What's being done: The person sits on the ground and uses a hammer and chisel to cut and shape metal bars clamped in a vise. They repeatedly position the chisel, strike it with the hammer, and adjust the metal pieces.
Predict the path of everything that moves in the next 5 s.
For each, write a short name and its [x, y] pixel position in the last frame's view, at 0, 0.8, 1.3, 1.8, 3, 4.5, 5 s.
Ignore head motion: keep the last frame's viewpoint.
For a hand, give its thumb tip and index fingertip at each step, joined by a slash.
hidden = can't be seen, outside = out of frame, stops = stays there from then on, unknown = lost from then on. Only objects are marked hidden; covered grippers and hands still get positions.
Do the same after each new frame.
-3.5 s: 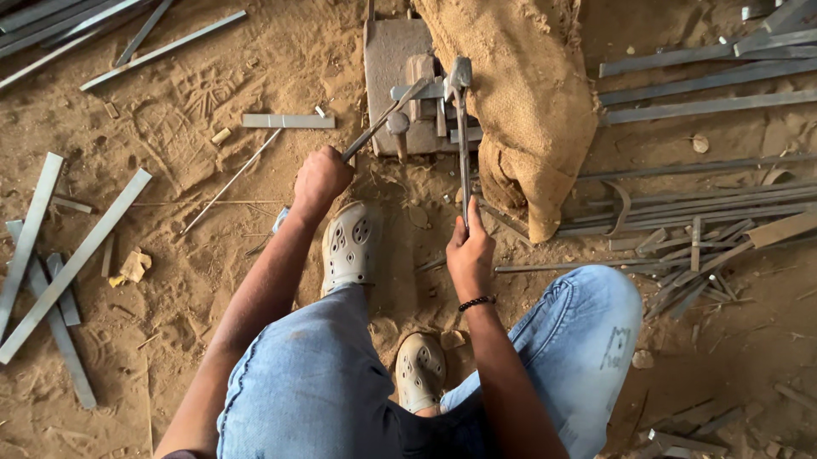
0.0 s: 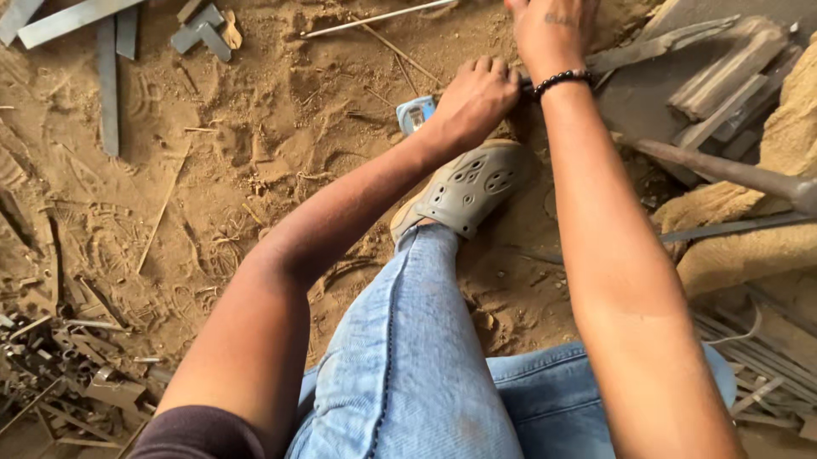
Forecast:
long metal tongs: [613, 59] [568, 66] [684, 109] [705, 133] [611, 69] [587, 82] [573, 83]
chisel with long metal handle: [747, 226] [747, 226] [747, 226] [747, 226] [748, 236] [748, 205] [735, 203]
flat steel bar: hidden outside outside outside [714, 62] [703, 104] [687, 102]
left hand: [497, 96]/[502, 78] [494, 157]/[481, 136] [549, 192]/[534, 158] [562, 176]/[601, 122] [570, 90]/[540, 58] [547, 74]/[544, 62] [537, 67]/[522, 64]

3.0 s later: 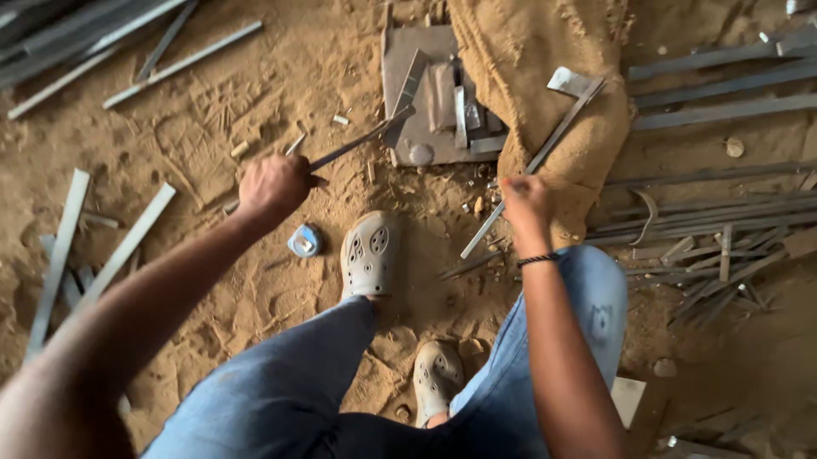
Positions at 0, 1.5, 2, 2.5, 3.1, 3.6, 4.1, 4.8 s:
long metal tongs: [340, 150] [349, 162] [349, 166] [344, 165] [343, 163] [342, 166] [338, 164] [337, 162]
chisel with long metal handle: [546, 148] [490, 144] [488, 148] [485, 150] [479, 150] [489, 151] [481, 147] [481, 148]
flat steel bar: [406, 97] [441, 112] [438, 117] [437, 113] [434, 116] stops
left hand: [325, 178]/[301, 176] [319, 178]/[316, 173] [317, 178]/[312, 182] [315, 179]/[311, 179] [311, 176]/[304, 182] [309, 173]/[306, 176] stops
right hand: [505, 186]/[511, 187] [482, 229]/[477, 231] [480, 226]/[475, 228] [476, 230]/[469, 237] [472, 230]/[469, 242] [480, 226]/[479, 219] [476, 227]/[470, 231] [478, 227]/[474, 223]

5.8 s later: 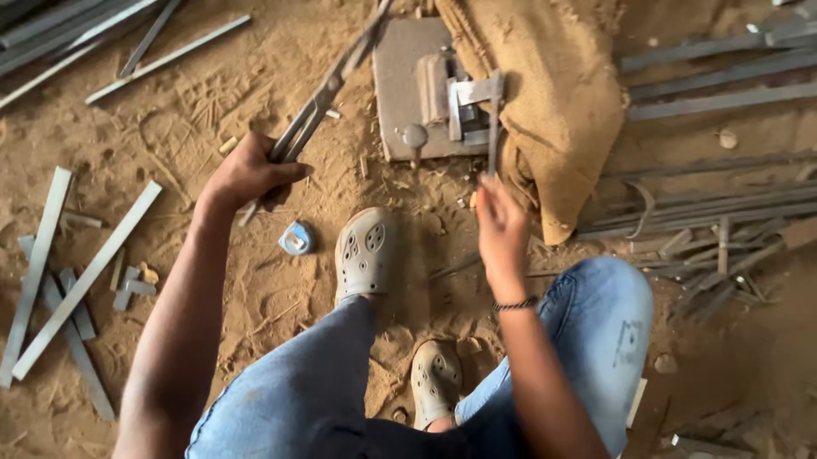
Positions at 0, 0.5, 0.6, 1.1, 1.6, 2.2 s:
long metal tongs: [319, 102] [342, 132] [341, 137] [331, 131] [329, 136] [347, 163]
chisel with long metal handle: [494, 134] [468, 232] [468, 232] [468, 232] [468, 232] [495, 150]
flat steel bar: [405, 93] [352, 54] [366, 60] [423, 84] [418, 84] [426, 112]
left hand: [305, 169]/[289, 178] [339, 204]/[340, 200] [342, 193]/[335, 185] [291, 167]/[297, 147] [298, 163]/[293, 152] [332, 175]/[323, 181]
right hand: [479, 182]/[480, 171] [446, 20]/[435, 32] [445, 23]/[429, 34] [465, 29]/[464, 39] [443, 53]/[444, 59] [477, 184]/[485, 196]

